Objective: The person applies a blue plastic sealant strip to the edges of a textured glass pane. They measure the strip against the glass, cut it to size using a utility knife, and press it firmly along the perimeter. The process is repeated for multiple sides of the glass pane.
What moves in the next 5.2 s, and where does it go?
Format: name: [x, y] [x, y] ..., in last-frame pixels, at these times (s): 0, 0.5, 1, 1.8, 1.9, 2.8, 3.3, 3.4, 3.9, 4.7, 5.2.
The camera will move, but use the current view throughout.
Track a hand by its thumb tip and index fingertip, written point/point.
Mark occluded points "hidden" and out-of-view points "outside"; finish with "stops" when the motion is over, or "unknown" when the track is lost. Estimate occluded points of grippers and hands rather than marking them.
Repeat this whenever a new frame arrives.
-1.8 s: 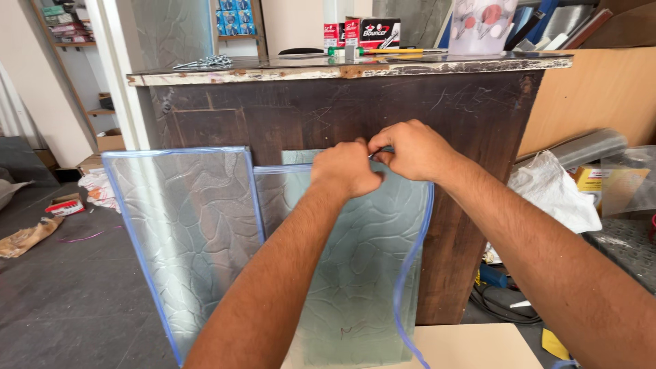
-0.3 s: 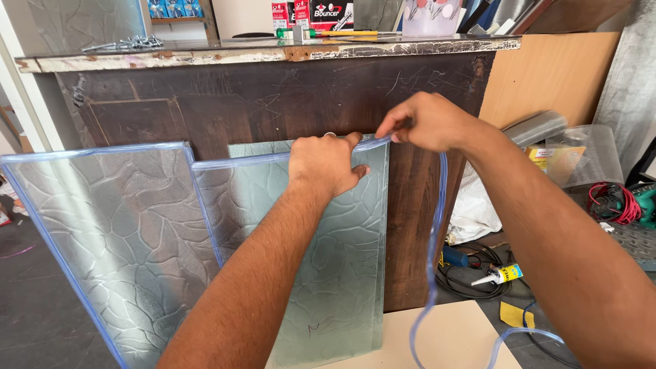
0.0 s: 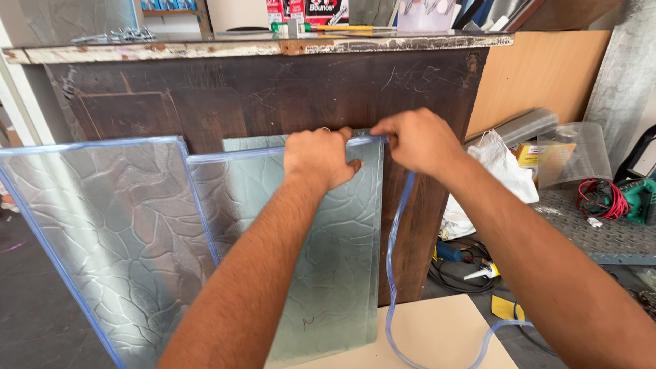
textured glass pane: [295, 256] [297, 259] [301, 260] [308, 252] [312, 252] [295, 251] [297, 251] [298, 252] [300, 250] [295, 254] [294, 254]
blue plastic sealant strip: [404, 200] [389, 219] [385, 220] [390, 238] [396, 238] [400, 167] [391, 146] [395, 148] [400, 152] [384, 225] [391, 191]
dark utility knife blade: hidden hidden hidden hidden hidden [372, 24] [380, 141] [380, 143] [380, 152] [375, 138] [377, 134]
left hand: [360, 166]/[344, 141] [356, 169]/[337, 137] [265, 159]/[235, 147] [253, 154]/[220, 139] [282, 150]/[255, 132] [371, 146]/[364, 139] [369, 147]/[363, 139] [370, 146]/[363, 139] [370, 147]/[363, 138] stops
right hand: [396, 142]/[373, 130] [374, 156]/[362, 135] [372, 157]/[365, 134] [370, 170]/[371, 141] [371, 167]/[373, 141] [395, 33]/[397, 25] [387, 170]/[393, 152] [384, 174]/[392, 154] [384, 186]/[391, 168] [387, 161]/[387, 155] [387, 144]/[389, 140]

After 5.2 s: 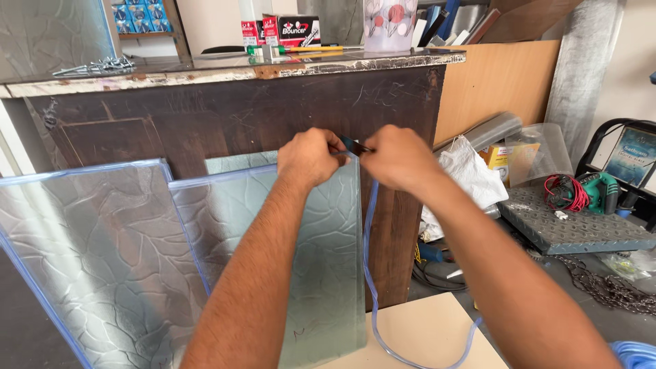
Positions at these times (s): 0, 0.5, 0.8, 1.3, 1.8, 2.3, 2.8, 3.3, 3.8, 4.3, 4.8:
blue plastic sealant strip: [372, 200] [370, 194] [369, 197] [371, 202] [374, 193] [378, 194] [363, 230] [363, 236] [361, 226] [367, 198] [378, 209]
dark utility knife blade: [355, 147] [353, 146] [356, 150] [348, 145] [381, 124] [357, 132] [353, 152] [350, 151] [358, 162] [356, 140] [365, 120]
right hand: [365, 155]/[366, 152] [368, 155]/[369, 156] [369, 157]/[371, 166] [360, 153]/[365, 157] [384, 150]/[379, 147] [362, 151]/[367, 144] [361, 168]/[370, 168] [356, 170]/[363, 169] [362, 175]/[369, 175] [363, 158]/[367, 166] [371, 147]/[369, 149]

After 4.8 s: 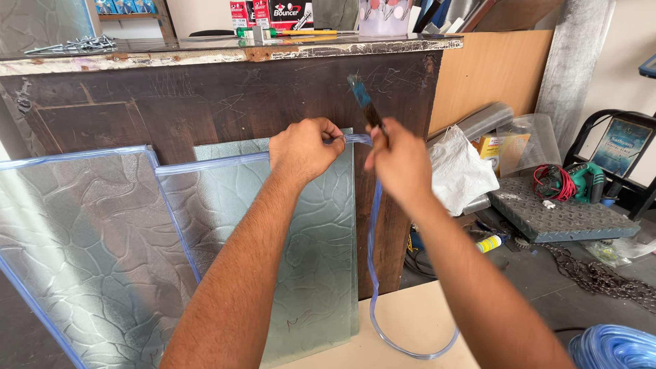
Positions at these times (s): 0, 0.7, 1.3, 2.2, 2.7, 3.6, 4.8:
blue plastic sealant strip: [376, 197] [364, 237] [358, 204] [366, 189] [363, 184] [381, 192] [353, 188]
dark utility knife blade: [365, 104] [353, 143] [351, 134] [352, 130] [373, 87] [382, 153] [356, 133]
left hand: [343, 145]/[337, 140] [342, 143]/[336, 135] [340, 141]/[335, 138] [344, 139]/[338, 134] [341, 141]/[335, 139] [346, 160]/[345, 134] [340, 157]/[329, 136]
right hand: [371, 133]/[368, 135] [353, 165]/[362, 166] [354, 155]/[360, 158] [373, 145]/[368, 157] [378, 123]/[370, 129] [373, 148]/[372, 140] [359, 156]/[359, 150]

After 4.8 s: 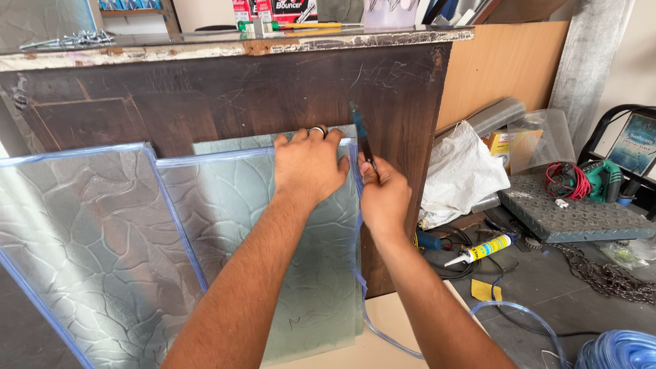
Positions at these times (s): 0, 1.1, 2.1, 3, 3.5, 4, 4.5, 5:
textured glass pane: [273, 256] [274, 256] [272, 253] [251, 337] [267, 336] [243, 341] [264, 341] [254, 334]
blue plastic sealant strip: [358, 195] [352, 226] [354, 247] [157, 313] [122, 352] [141, 342] [169, 333] [192, 319]
dark utility knife blade: [362, 135] [365, 168] [349, 347] stops
right hand: [365, 162]/[364, 155] [356, 200]/[350, 195] [332, 176]/[332, 182] [198, 316]/[179, 305] [149, 346]/[148, 343] [147, 352]/[148, 336] [192, 324]/[184, 320] [207, 316]/[210, 309]

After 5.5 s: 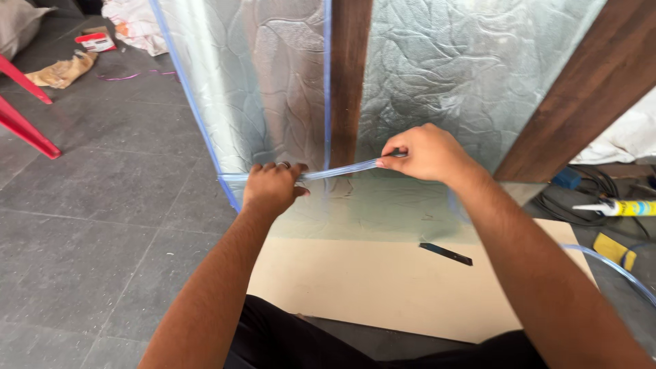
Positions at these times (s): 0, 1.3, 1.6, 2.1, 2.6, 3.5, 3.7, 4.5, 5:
textured glass pane: [374, 208] [378, 209] [378, 208] [380, 209] [382, 208] [384, 208] [388, 205] [392, 207] [380, 207]
blue plastic sealant strip: [343, 169] [407, 171] [406, 174] [413, 176] [427, 176] [447, 170] [454, 168] [460, 174] [485, 171]
left hand: [308, 193]/[301, 168] [337, 192]/[327, 171] [354, 193]/[343, 170] [370, 197]/[357, 172] [387, 194]/[376, 166] [414, 192]/[403, 168] [433, 189]/[425, 162] [442, 196]/[435, 167] [460, 194]/[447, 172]
right hand: [379, 167]/[384, 158] [471, 178]/[477, 169] [466, 178]/[470, 172] [467, 181]/[471, 175] [471, 181]/[475, 176] [482, 174]/[486, 165] [482, 172]/[486, 164] [486, 175]/[486, 168] [519, 174]/[529, 164]

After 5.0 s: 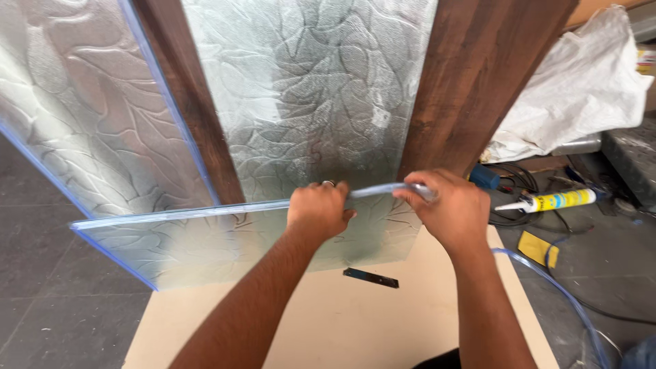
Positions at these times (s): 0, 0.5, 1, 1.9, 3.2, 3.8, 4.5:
blue plastic sealant strip: [371, 190] [399, 193] [406, 191] [426, 195] [442, 197] [447, 200] [447, 201]
dark utility knife blade: [371, 278] [371, 278] [371, 278] [371, 278] [450, 264] [436, 201] [433, 199]
left hand: [353, 216]/[339, 192] [388, 220]/[376, 197] [381, 217]/[370, 200] [409, 211]/[407, 193] [426, 198]/[425, 191] stops
right hand: [399, 193]/[409, 181] [419, 195]/[416, 183] [440, 193]/[434, 182] [449, 199]/[436, 185] [475, 278]/[468, 270] [437, 226]/[446, 211] [436, 225]/[443, 216]

